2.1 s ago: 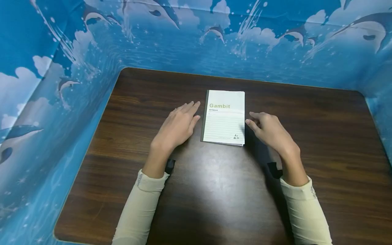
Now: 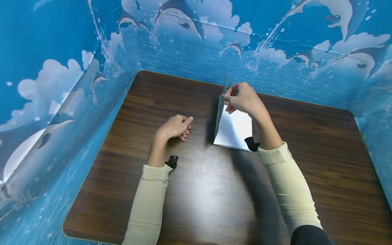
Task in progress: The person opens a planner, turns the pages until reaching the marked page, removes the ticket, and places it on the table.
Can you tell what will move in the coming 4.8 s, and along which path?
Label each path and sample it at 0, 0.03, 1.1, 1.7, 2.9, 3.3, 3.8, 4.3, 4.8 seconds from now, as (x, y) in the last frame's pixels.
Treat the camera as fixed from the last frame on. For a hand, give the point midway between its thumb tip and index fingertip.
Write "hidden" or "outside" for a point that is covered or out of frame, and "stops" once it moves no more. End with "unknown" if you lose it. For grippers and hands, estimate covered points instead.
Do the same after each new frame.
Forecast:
white lined planner notebook: (233, 125) (232, 124) (216, 118) stops
left hand: (187, 125) (186, 125) (174, 121) (174, 131) stops
right hand: (221, 99) (219, 99) (179, 105) (177, 112) (241, 112) (241, 112) (244, 111) (246, 113) (248, 106)

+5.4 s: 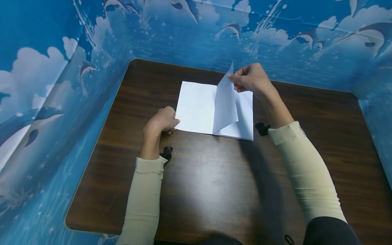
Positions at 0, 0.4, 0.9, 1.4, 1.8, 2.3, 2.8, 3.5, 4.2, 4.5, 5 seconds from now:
right hand: (225, 79) (201, 76) (182, 83) (175, 94) (176, 98) (201, 96) (233, 99) (241, 99) (245, 98) (247, 101) (251, 96)

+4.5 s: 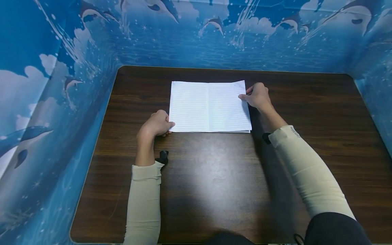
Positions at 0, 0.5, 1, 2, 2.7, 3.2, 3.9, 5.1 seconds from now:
right hand: (239, 95) (241, 90) (239, 83) (194, 74) (169, 90) (169, 96) (204, 94) (233, 95)

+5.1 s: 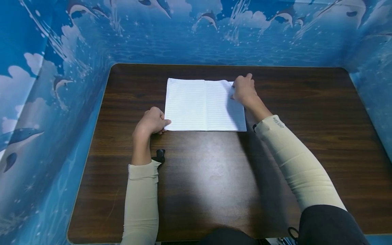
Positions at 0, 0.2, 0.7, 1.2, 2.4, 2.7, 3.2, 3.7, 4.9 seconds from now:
right hand: (228, 91) (230, 90) (236, 85) (231, 77) (178, 72) (167, 80) (165, 94) (176, 96) (232, 94)

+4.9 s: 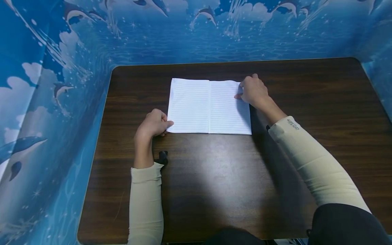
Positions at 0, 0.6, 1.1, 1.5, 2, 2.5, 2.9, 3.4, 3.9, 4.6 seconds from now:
right hand: (234, 91) (233, 89) (233, 90) (242, 86) (240, 78) (235, 71) (214, 64) (181, 72) (166, 86) (165, 96)

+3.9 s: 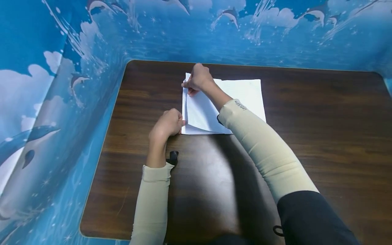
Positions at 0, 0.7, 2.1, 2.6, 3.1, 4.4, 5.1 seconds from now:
right hand: (181, 85) (178, 95) (250, 90) (250, 90) (256, 89) (239, 70) (190, 78)

